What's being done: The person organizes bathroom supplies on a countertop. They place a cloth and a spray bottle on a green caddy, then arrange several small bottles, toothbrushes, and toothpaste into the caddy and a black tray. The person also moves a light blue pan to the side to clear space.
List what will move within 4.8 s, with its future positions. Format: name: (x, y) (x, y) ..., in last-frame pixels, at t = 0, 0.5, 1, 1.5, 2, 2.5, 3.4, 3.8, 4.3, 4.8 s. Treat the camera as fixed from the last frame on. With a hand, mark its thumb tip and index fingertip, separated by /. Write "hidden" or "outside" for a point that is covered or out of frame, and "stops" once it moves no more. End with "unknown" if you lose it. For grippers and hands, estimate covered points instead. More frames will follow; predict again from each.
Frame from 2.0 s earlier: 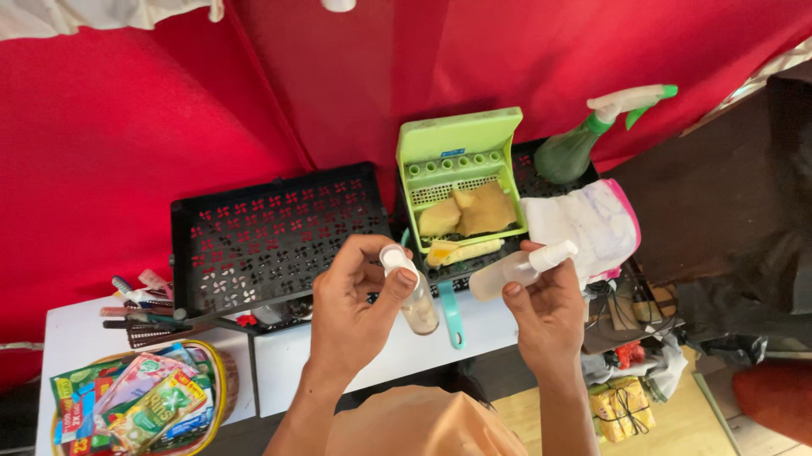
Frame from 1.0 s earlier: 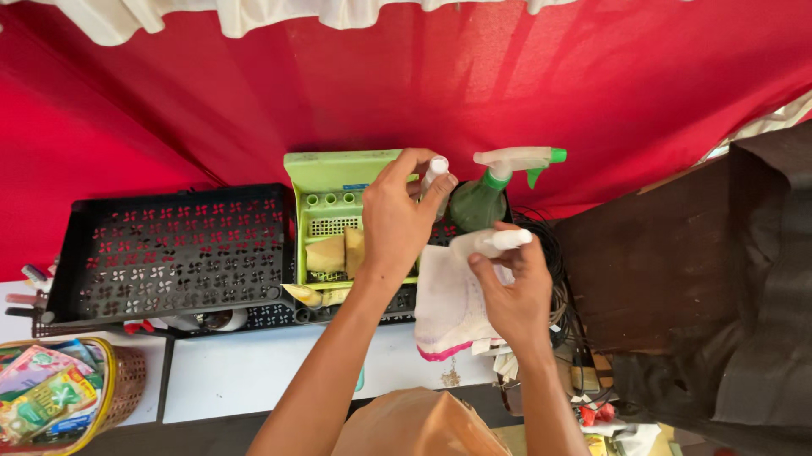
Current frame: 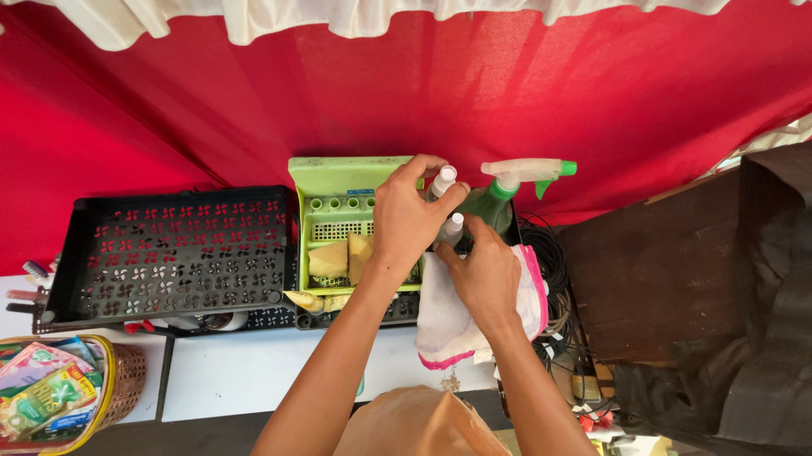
small clear spray bottle: (440, 186) (418, 203) stops
small frosted spray bottle: (450, 231) (428, 240) stops
pink toothbrush with head cap: (63, 292) (63, 292) (63, 292) (63, 292) (63, 292) (63, 292) (63, 292) (94, 301) (72, 315) outside
left hand: (463, 184)/(443, 167) (409, 209)/(391, 185) (235, 288)/(220, 266) (107, 342)/(101, 316) (99, 373)/(102, 355) (86, 398)/(83, 384) (3, 385)/(6, 371) outside/(8, 369) outside outside/(4, 373)
right hand: (437, 246)/(463, 217) (447, 240)/(470, 220) (333, 283)/(346, 267) (185, 336)/(197, 325) (155, 358)/(162, 345) (113, 399)/(120, 382) (51, 363)/(59, 347) (97, 334)/(101, 324) (76, 341)/(72, 324) outside

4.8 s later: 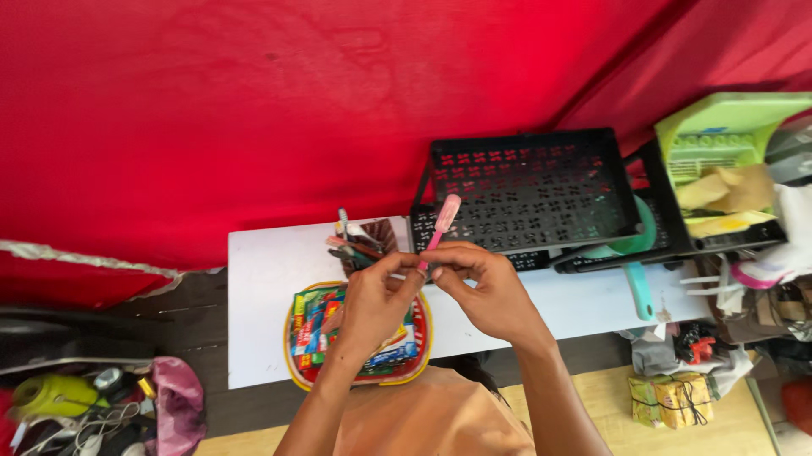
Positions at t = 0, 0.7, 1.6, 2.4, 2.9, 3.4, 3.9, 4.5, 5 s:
pink toothbrush with head cap: (436, 238) (618, 223) (688, 138) (664, 158) (694, 160) (691, 171) stops
Pepsodent toothpaste tube: (351, 223) (351, 223) (351, 223) (351, 223) (351, 223) (351, 223) (351, 223) (351, 223) (357, 240)
left hand: (421, 270)/(420, 263) (619, 246)/(610, 241) (661, 133)/(635, 122) (614, 154)/(600, 151) (619, 163)/(596, 149) (579, 216)/(561, 199) (395, 289)/(380, 274) (357, 299)/(330, 275) (354, 300)/(325, 273)
right hand: (436, 273)/(425, 259) (625, 228)/(612, 217) (717, 139)/(702, 132) (714, 147)/(699, 137) (736, 149)/(724, 135) (633, 228)/(624, 195) (446, 294)/(442, 273) (365, 250)/(367, 230) (360, 245)/(363, 231)

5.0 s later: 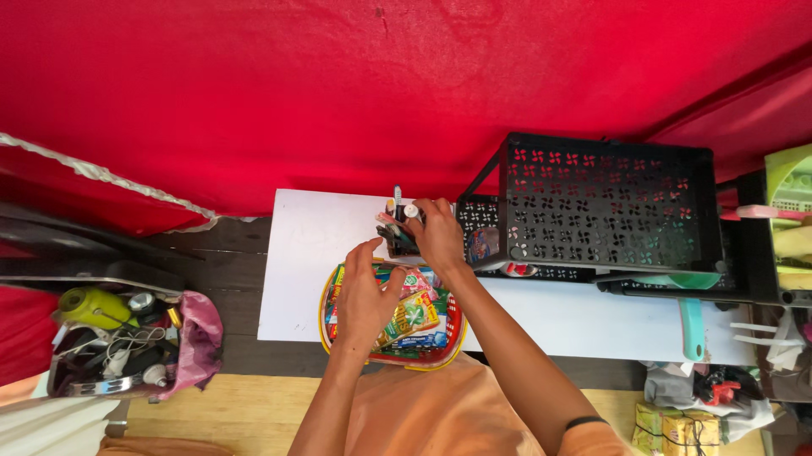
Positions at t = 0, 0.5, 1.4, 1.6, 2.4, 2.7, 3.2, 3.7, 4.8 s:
Pepsodent toothpaste tube: (411, 213) (449, 233) (610, 248) (660, 255) outside (766, 181) (731, 188) (803, 200) (803, 200)
left hand: (401, 270)/(377, 238) (423, 245)/(417, 225) (578, 254)/(572, 256) (626, 265)/(616, 262) (731, 190)/(716, 164) (730, 174)/(726, 154) (715, 183)/(703, 162) (736, 187)/(720, 143) (403, 233)/(363, 199)
right hand: (410, 219)/(416, 206) (447, 241)/(455, 219) (619, 257)/(616, 256) (669, 263)/(666, 263) outside (793, 178)/(788, 175) (761, 181)/(756, 176) outside (421, 271)/(417, 241)

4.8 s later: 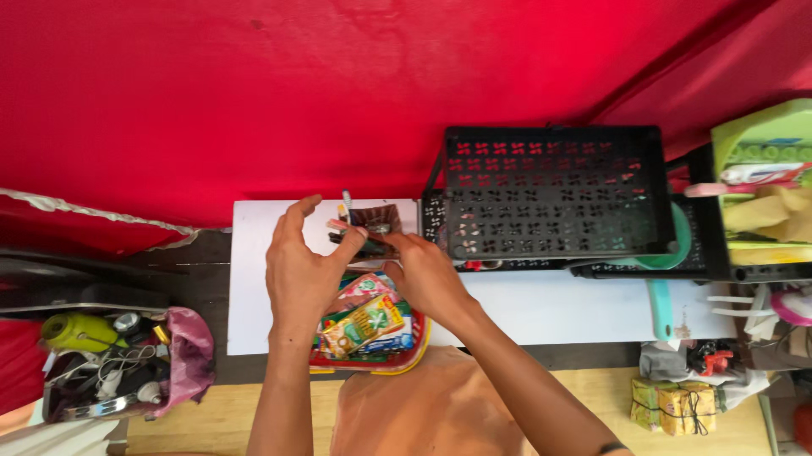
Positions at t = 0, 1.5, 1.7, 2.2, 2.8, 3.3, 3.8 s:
blue toothbrush: (348, 208) (374, 215) (380, 213) (446, 183) (575, 175) outside outside
teal green toothbrush: hidden (367, 225) (376, 222) (438, 224) (662, 233) outside outside
peach toothbrush: (343, 227) (370, 210) (381, 209) (459, 205) (715, 222) outside outside
left hand: (358, 232)/(317, 201) (326, 244)/(313, 226) (338, 242)/(328, 222) (420, 233)/(422, 216) (566, 219)/(553, 212) (795, 119)/(776, 113) (792, 83)/(768, 74)
right hand: (388, 267)/(382, 237) (377, 234)/(375, 218) (381, 232)/(378, 216) (438, 225)/(429, 215) (665, 226)/(654, 213) outside outside

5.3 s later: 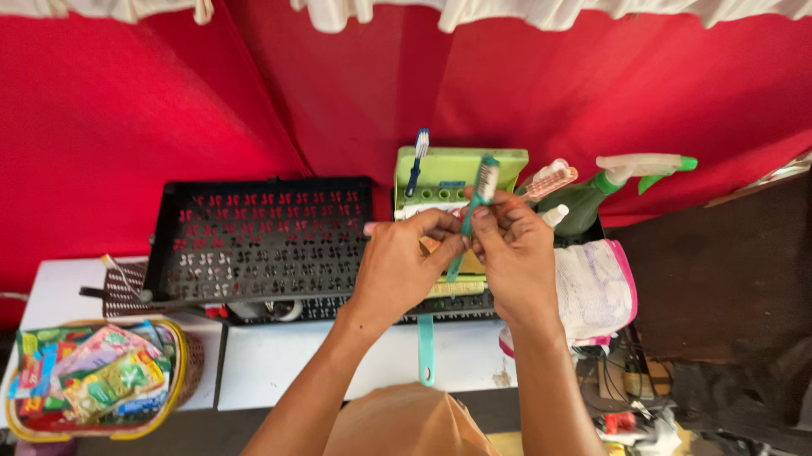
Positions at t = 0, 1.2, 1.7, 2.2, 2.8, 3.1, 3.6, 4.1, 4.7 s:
teal green toothbrush: (472, 218) (394, 204) (411, 206) (481, 223) (464, 185) (463, 186) (453, 189) (446, 197) (446, 197)
peach toothbrush: (520, 203) (447, 177) (439, 181) (431, 190) stops
left hand: (464, 237)/(457, 225) (398, 226)/(388, 220) (410, 231)/(400, 221) (463, 240)/(452, 226) (400, 242)/(383, 226) (385, 229)/(382, 227) (382, 235)/(377, 232) (368, 250)/(314, 196) (198, 290)/(123, 248)
right hand: (476, 208)/(469, 192) (443, 178)/(445, 174) (453, 194)/(461, 171) (474, 233)/(474, 226) (468, 186)/(470, 187) (460, 189)/(463, 190) (452, 194)/(456, 186) (464, 220)/(489, 189) (245, 319)/(286, 246)

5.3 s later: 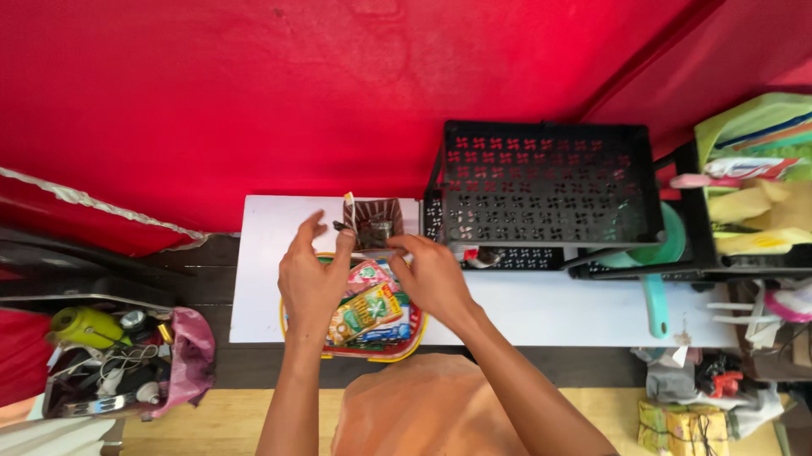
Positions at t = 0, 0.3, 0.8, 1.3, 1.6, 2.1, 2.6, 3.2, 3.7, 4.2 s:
black and clear toothbrush: (345, 229) (346, 233) (354, 234) (352, 214) (311, 215) (308, 222) (363, 194) (581, 205) (727, 215) (782, 224)
white and yellow toothbrush: (351, 210) (351, 210) (351, 210) (351, 210) (351, 210) (366, 212) (446, 243) (706, 263) outside outside
left hand: (346, 236)/(319, 217) (334, 238)/(327, 235) (323, 239)/(313, 231) (358, 237)/(355, 237) (322, 237)/(325, 236) (321, 249)/(326, 244) (368, 227)/(378, 211) (565, 216)/(577, 236) (721, 230)/(722, 255) (785, 240)/(754, 262)
right hand: (395, 259)/(393, 242) (372, 237)/(366, 231) (367, 239)/(363, 230) (360, 222)/(356, 214) (372, 228)/(378, 222) (369, 218)/(372, 216) (448, 249)/(448, 242) (688, 267)/(682, 251) outside outside

